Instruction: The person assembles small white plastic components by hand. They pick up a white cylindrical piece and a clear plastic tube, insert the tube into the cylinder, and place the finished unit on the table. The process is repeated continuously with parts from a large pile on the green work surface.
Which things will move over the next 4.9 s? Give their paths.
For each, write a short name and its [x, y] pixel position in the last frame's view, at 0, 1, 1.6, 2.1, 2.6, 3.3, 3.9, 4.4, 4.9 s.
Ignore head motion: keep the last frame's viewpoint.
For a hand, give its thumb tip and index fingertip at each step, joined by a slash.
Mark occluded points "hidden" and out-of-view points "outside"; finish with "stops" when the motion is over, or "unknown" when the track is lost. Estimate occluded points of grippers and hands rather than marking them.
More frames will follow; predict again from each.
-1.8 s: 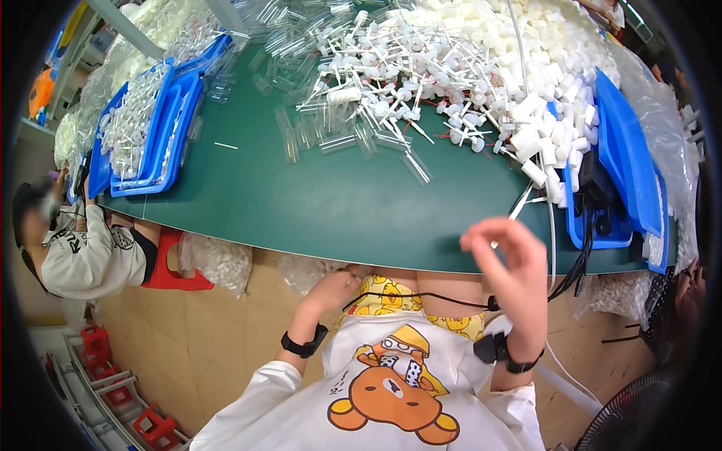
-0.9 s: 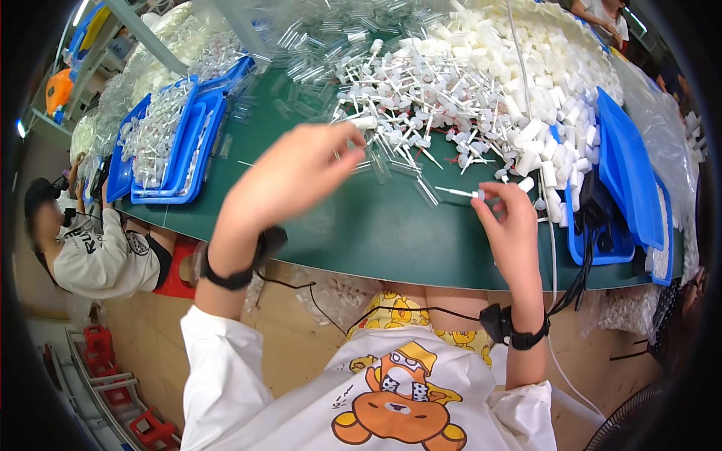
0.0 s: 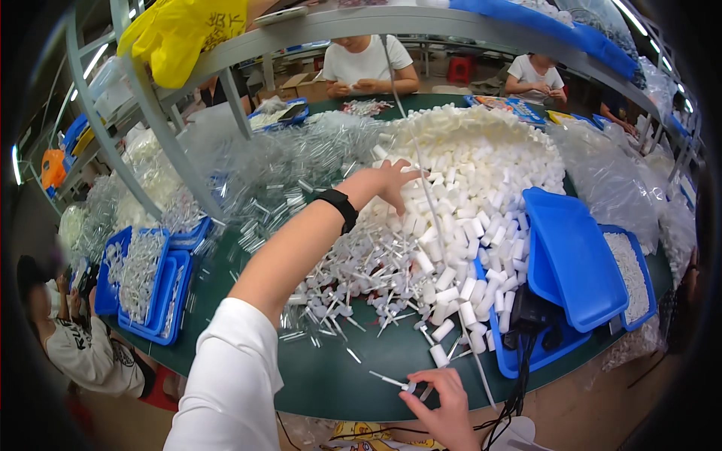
white applicator wand with translucent head: [399, 383] [413, 384] [488, 386] [444, 386] [463, 355] [455, 392] [438, 415] [418, 413] [422, 410]
handful of white cylindrical caps: hidden [389, 166] [382, 379] [420, 353] [406, 342] stops
white cylindrical cap: hidden hidden hidden hidden hidden [370, 376] [399, 407] [409, 409] [416, 404]
left hand: [398, 215]/[421, 180] [392, 182]/[393, 163] [381, 386]/[397, 371] [425, 369]/[438, 334] [406, 376]/[419, 354] [374, 383]/[368, 366] [397, 418]/[396, 391] [407, 419]/[410, 394] [412, 410]/[417, 392]
right hand: [405, 396]/[416, 381] [419, 396]/[431, 382] [480, 398]/[498, 383] [440, 393]/[448, 378] [462, 362]/[459, 354] [460, 395]/[462, 376] [448, 411]/[435, 398] [420, 418]/[414, 402] [424, 409]/[420, 394]

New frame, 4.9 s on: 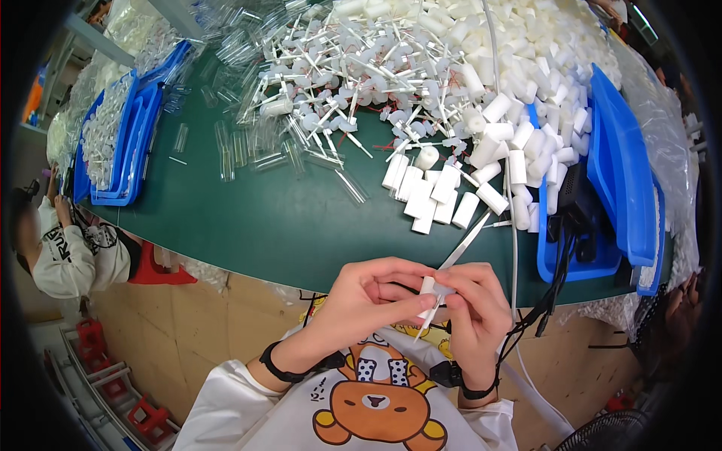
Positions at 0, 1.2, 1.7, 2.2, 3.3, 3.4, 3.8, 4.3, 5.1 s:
white applicator wand with translucent head: [437, 301] [434, 289] [443, 289] [473, 290] [461, 318] [460, 314] [454, 316] [441, 331] hidden
white cylindrical cap: [429, 290] [426, 291] [432, 293] [465, 291] [448, 316] [444, 316] [438, 316] [429, 330] [383, 311]
clear plastic tube: [351, 187] [351, 187] [351, 187] [349, 186] [409, 312] [405, 320] hidden hidden hidden
left hand: [423, 299]/[432, 271] [429, 298]/[422, 275] [429, 299]/[433, 281] [338, 216]/[362, 185] [422, 334]/[433, 297] [421, 338]/[432, 302] [424, 345]/[433, 309] [425, 352]/[435, 321] [386, 314]/[394, 321]
right hand: [437, 298]/[439, 276] [437, 291]/[439, 268] [427, 312]/[437, 269] [448, 306]/[466, 274] [416, 332]/[433, 306] [415, 335]/[428, 310] [430, 324]/[437, 301] [452, 336]/[415, 310] [360, 322]/[371, 309]

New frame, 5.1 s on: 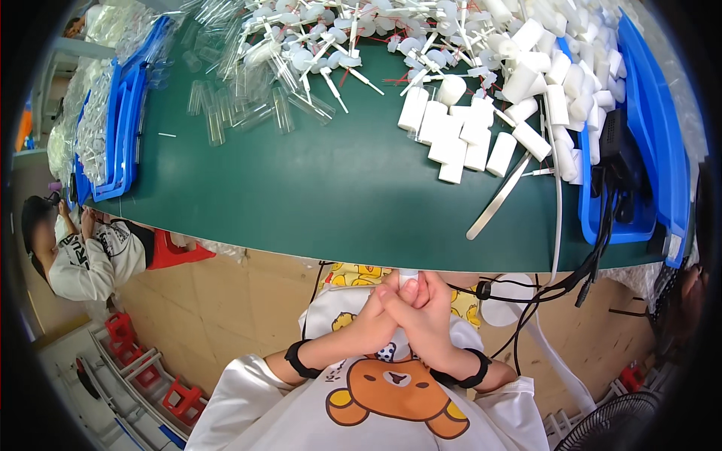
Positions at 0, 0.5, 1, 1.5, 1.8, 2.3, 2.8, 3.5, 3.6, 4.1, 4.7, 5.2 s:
white cylindrical cap: [408, 276] [405, 278] [405, 280] [396, 288] [397, 280] [397, 277] [402, 275] [399, 273] [399, 272] [273, 243] hidden hidden
left hand: [412, 280]/[421, 287] [406, 282]/[411, 290] [413, 283]/[418, 285] [402, 294]/[412, 276] [407, 290]/[409, 272] [409, 282]/[413, 278] [414, 284]/[414, 279] [410, 279]/[413, 274] [411, 278]/[415, 274] [279, 243]/[278, 238] [339, 242]/[341, 237] [318, 259]/[316, 256]
right hand: [382, 291]/[394, 274] [379, 284]/[381, 272] [386, 292]/[388, 269] [375, 314]/[386, 266] [372, 307]/[377, 276] [379, 287]/[379, 277] [389, 286]/[389, 277] [378, 280]/[384, 280] [376, 279]/[378, 274] [400, 306]/[402, 289] [382, 308]/[382, 297] [375, 304]/[377, 296]

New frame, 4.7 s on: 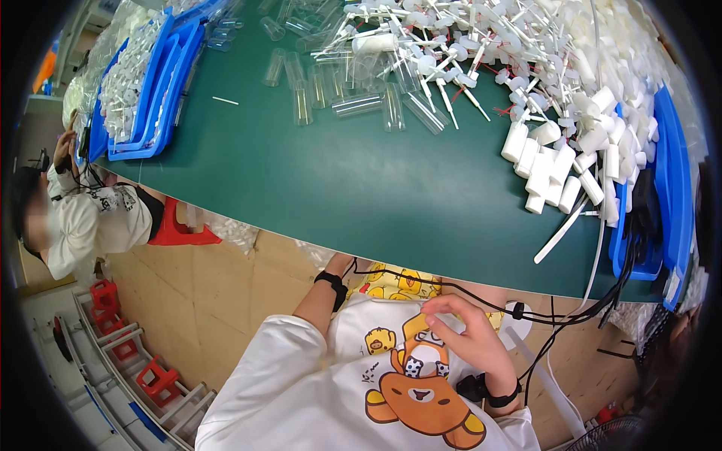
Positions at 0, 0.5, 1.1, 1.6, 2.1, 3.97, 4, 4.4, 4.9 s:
left hand: [362, 250]/[363, 245] [332, 264]/[330, 260] [309, 270]/[281, 241] [311, 265]/[297, 256] [268, 385]/[258, 382] [382, 247]/[384, 246] [381, 247]/[382, 246] [321, 245]/[322, 241] [321, 275]/[311, 266]
right hand: [430, 321]/[428, 310] [422, 317]/[422, 309] [416, 317]/[419, 307] [424, 321]/[424, 306] [436, 323]/[436, 306] [437, 318]/[437, 305] [438, 318]/[439, 305] [478, 315]/[474, 297] [479, 321]/[474, 302]

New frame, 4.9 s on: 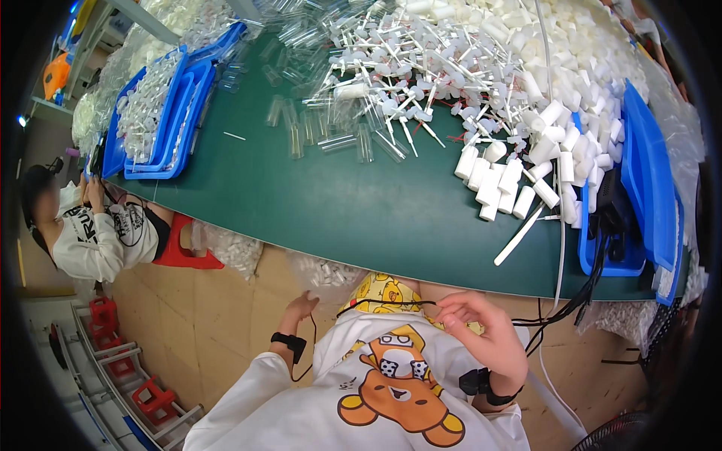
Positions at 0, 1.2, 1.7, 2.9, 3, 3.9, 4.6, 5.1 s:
white applicator wand with translucent head: hidden hidden hidden hidden hidden [425, 153] [433, 206] [507, 236]
white applicator wand with red thread: hidden hidden hidden hidden hidden [432, 135] [400, 159] [400, 159]
left hand: [317, 299]/[308, 291] [345, 327]/[349, 320] [344, 337]/[349, 328] [366, 300]/[371, 284] [386, 307]/[397, 291] [410, 227]/[417, 235] [430, 212]/[436, 205] [445, 250]/[453, 252]
right hand: [447, 320]/[443, 305] [453, 317]/[451, 303] [446, 318]/[444, 303] [483, 261]/[489, 250] [485, 249]/[492, 238] [436, 178]/[440, 172] [435, 241]/[437, 229] [511, 235]/[509, 221]

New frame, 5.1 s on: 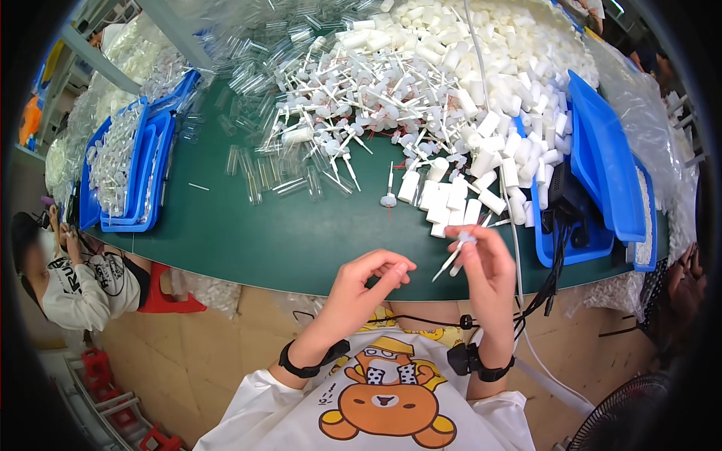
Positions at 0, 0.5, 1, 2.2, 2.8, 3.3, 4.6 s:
handful of white cylindrical caps: [439, 200] [429, 206] [422, 210] stops
white applicator wand with translucent head: [458, 248] [444, 217] [444, 212] [478, 298] [436, 339] [422, 318] [427, 308]
white cylindrical cap: hidden hidden hidden [466, 263] [408, 289] [412, 296] [416, 312]
left hand: [401, 270]/[410, 270] [403, 270]/[409, 268] [402, 280]/[415, 268] outside [402, 311]/[416, 285] [407, 312]/[411, 279] [409, 322]/[424, 300]
right hand: [461, 247]/[458, 234] [442, 227]/[443, 200] [444, 219]/[445, 193] [474, 311]/[482, 270] [438, 351]/[423, 324] [418, 323]/[413, 296] [422, 314]/[427, 291]

